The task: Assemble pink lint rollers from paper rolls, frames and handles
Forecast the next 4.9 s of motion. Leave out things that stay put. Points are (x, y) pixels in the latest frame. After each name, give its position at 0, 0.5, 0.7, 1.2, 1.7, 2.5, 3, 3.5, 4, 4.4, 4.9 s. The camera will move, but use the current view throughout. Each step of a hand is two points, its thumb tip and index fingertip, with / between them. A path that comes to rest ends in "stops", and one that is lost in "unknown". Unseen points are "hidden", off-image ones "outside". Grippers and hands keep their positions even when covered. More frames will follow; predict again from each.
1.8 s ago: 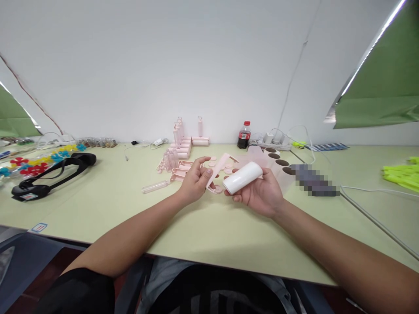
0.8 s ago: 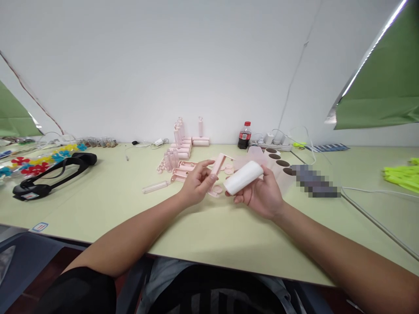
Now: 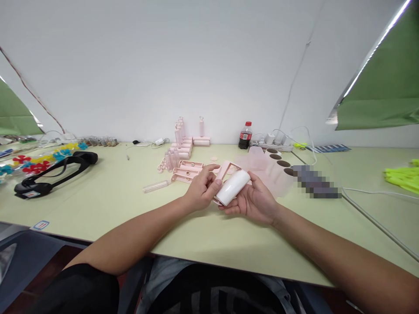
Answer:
white paper roll: (233, 188) (237, 189) (233, 194) (230, 200) (233, 203) (233, 203) (231, 204) (231, 203) (229, 203) stops
pink roller frame: (224, 177) (228, 178) (227, 182) (224, 188) (230, 194) (230, 196) (228, 193) (228, 192) stops
left hand: (222, 182)/(220, 169) (225, 190)/(226, 172) (227, 193)/(228, 170) (227, 195)/(229, 175) (231, 203)/(237, 189) (233, 202)/(237, 194) (232, 198)/(235, 192) (232, 197)/(234, 192) (232, 199)/(235, 191) (230, 194)/(232, 187) (232, 195)/(234, 188)
right hand: (243, 171)/(217, 183) (249, 178)/(226, 180) (242, 183)/(224, 185) (238, 187)/(220, 195) (240, 194)/(222, 199) (236, 192)/(221, 203) (234, 191)/(221, 203) (232, 191)/(220, 202) (233, 190)/(216, 202) (235, 187)/(214, 201) (236, 188)/(214, 203)

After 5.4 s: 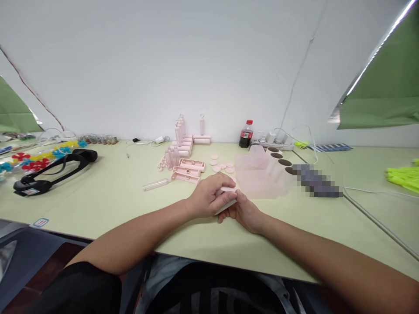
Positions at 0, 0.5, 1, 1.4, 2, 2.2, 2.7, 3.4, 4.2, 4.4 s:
left hand: (234, 196)/(235, 190) (233, 196)/(233, 182) stops
right hand: (236, 188)/(215, 204) (236, 188)/(215, 202) (234, 189)/(212, 198) (234, 187)/(212, 195) stops

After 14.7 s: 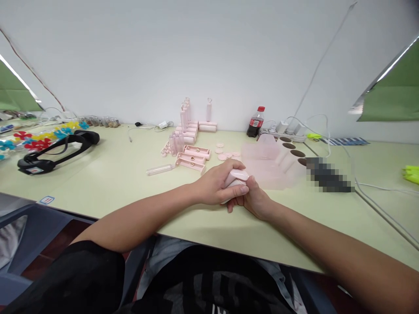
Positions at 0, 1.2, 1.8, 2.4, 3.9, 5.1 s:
white paper roll: (234, 186) (229, 192) (230, 192) (235, 179) (226, 182) (228, 183)
pink roller frame: (236, 176) (227, 176) (228, 175) (227, 182) (225, 190) (226, 191)
translucent pink handle: (160, 169) (160, 169) (160, 169) (160, 169) (161, 168) (190, 161)
left hand: (247, 191)/(244, 170) (242, 183)/(236, 164) (243, 182)/(237, 165) (233, 166)/(227, 164) (169, 170)/(168, 165) (191, 152)/(182, 152)
right hand: (250, 176)/(219, 187) (247, 175)/(218, 190) (245, 175)/(221, 192) (228, 180)/(229, 178) (236, 178)/(235, 180) (264, 161)/(260, 163)

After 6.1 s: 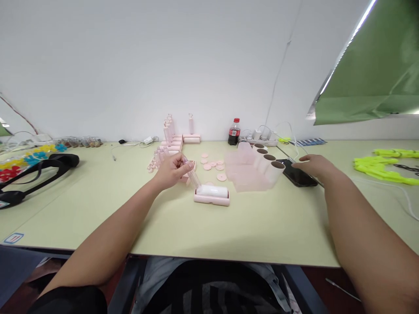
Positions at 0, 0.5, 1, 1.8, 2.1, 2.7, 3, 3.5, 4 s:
translucent pink handle: (192, 175) (194, 174) (199, 165) (235, 170) (232, 171) (238, 179) (222, 185) (221, 189) (223, 190)
pink handle cap with loop: hidden hidden hidden hidden hidden (176, 156) (208, 181) (213, 187) (216, 189)
left hand: (193, 164)/(184, 168) (193, 164)/(185, 167) (192, 163)/(188, 162) (165, 147)/(165, 155) (151, 166)/(147, 165) (177, 148)/(171, 157) (216, 181)/(210, 182) (212, 188)/(208, 194) (212, 191)/(210, 196)

